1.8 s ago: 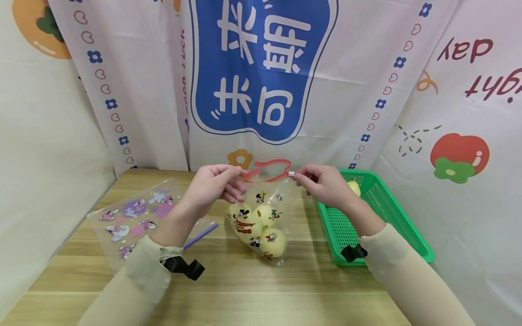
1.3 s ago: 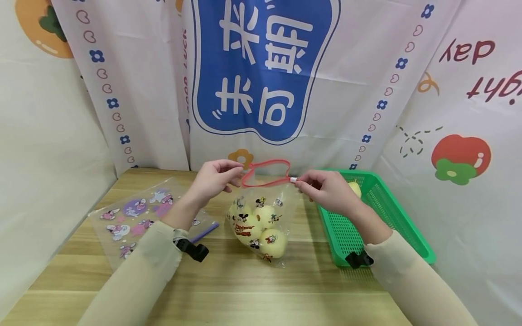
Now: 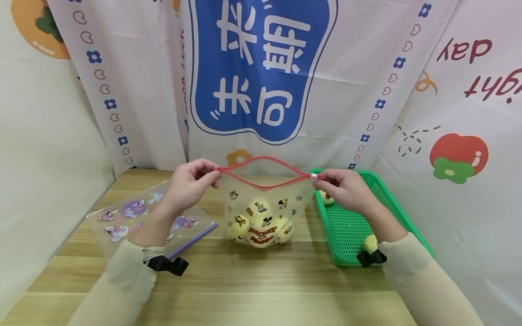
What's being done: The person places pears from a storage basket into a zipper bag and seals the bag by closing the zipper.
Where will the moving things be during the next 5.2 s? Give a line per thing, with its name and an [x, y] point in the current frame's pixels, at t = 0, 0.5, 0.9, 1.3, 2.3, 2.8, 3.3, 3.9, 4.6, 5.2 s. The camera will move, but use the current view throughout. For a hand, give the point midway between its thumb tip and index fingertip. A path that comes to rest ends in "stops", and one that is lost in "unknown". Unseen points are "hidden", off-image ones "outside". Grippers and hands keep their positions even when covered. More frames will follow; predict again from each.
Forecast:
clear Mickey bag with red zipper, filled with pears: [263, 206] [260, 211] [258, 214] [258, 214] [257, 215] [258, 216] [263, 218] [264, 219] [262, 218] [259, 217]
left hand: [214, 173] [204, 178] [208, 180] [207, 181] [200, 182] [251, 172] [298, 185] [301, 187] [299, 188] [288, 188]

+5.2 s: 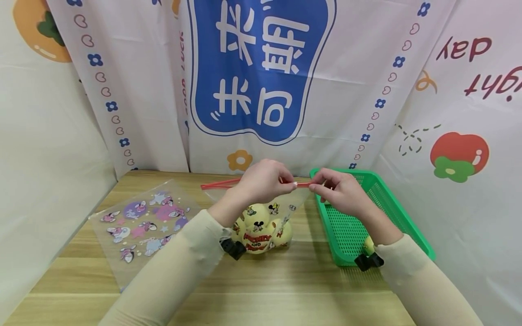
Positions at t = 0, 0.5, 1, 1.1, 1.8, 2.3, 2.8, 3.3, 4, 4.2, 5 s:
clear Mickey bag with red zipper, filled with pears: [259, 217] [257, 216] [258, 216] [258, 216] [258, 215] [259, 215] [259, 215] [259, 214] [259, 213] [259, 213] [264, 182]
left hand: [288, 188] [275, 187] [262, 186] [260, 186] [240, 184] [227, 183] [215, 182] [208, 181] [210, 189] [210, 187] [217, 155]
right hand: [303, 188] [304, 188] [305, 188] [305, 188] [307, 188] [307, 189] [308, 189] [308, 189] [302, 191] [302, 195] [304, 165]

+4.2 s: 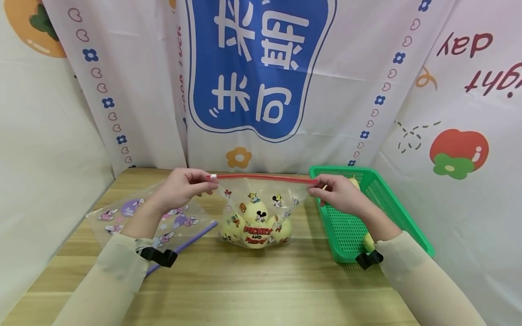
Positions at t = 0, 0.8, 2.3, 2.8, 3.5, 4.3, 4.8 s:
clear Mickey bag with red zipper, filled with pears: [259, 211] [265, 177] [264, 165] stops
clear cartoon bag with purple zipper: [160, 228] [160, 228] [160, 228] [160, 228] [160, 228] [159, 218] [168, 218]
left hand: [209, 185] [215, 152] [221, 143] [223, 149] [209, 179] [180, 247] [187, 239]
right hand: [302, 193] [303, 162] [293, 151] [294, 154] [292, 167] [277, 192] [276, 194]

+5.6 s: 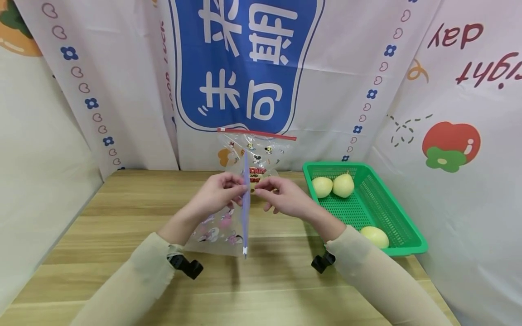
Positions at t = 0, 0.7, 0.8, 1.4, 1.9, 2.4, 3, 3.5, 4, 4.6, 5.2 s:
clear cartoon bag with purple zipper: [221, 222] [235, 221] [234, 222] [233, 206] [232, 205] [233, 210] [224, 211] [214, 214] [214, 216] stops
yellow pear: [375, 237] [375, 237] [375, 237] [375, 237] [375, 237] [375, 237] [375, 237] [375, 237] [375, 237] [365, 243] [356, 228]
left hand: [239, 188] [250, 189] [249, 188] [221, 173] [218, 176] [233, 179] [231, 179] stops
right hand: [248, 191] [250, 194] [249, 193] [260, 191] [266, 192] [265, 193] [302, 178] [342, 201] [356, 222] [355, 232] [348, 217]

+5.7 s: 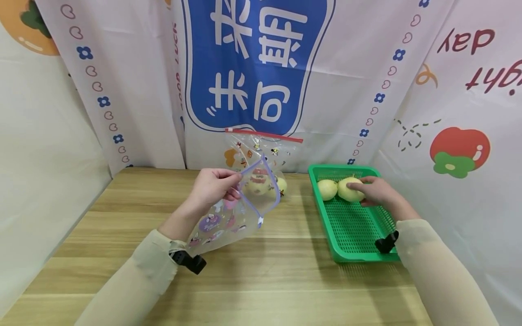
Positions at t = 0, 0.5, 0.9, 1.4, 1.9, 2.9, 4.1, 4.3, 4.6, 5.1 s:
yellow pear: [351, 189] [337, 164] [304, 162] [267, 180] [267, 181] [263, 196] [235, 215] stops
right hand: [345, 183] [332, 158] [299, 156] [259, 171] [258, 174] [252, 195] [296, 171] [307, 169] [322, 170] [341, 174]

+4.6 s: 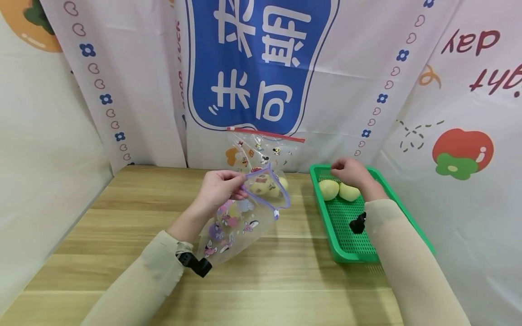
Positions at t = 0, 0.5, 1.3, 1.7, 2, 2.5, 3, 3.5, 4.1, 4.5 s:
yellow pear: [349, 191] [349, 191] [347, 191] [347, 192] [349, 193] [358, 178] [345, 160] [307, 162] [274, 188] [262, 198]
right hand: [323, 170] [343, 174] [342, 190] [342, 189] [345, 186] [352, 172] [338, 153] [297, 158] [263, 184] [250, 196]

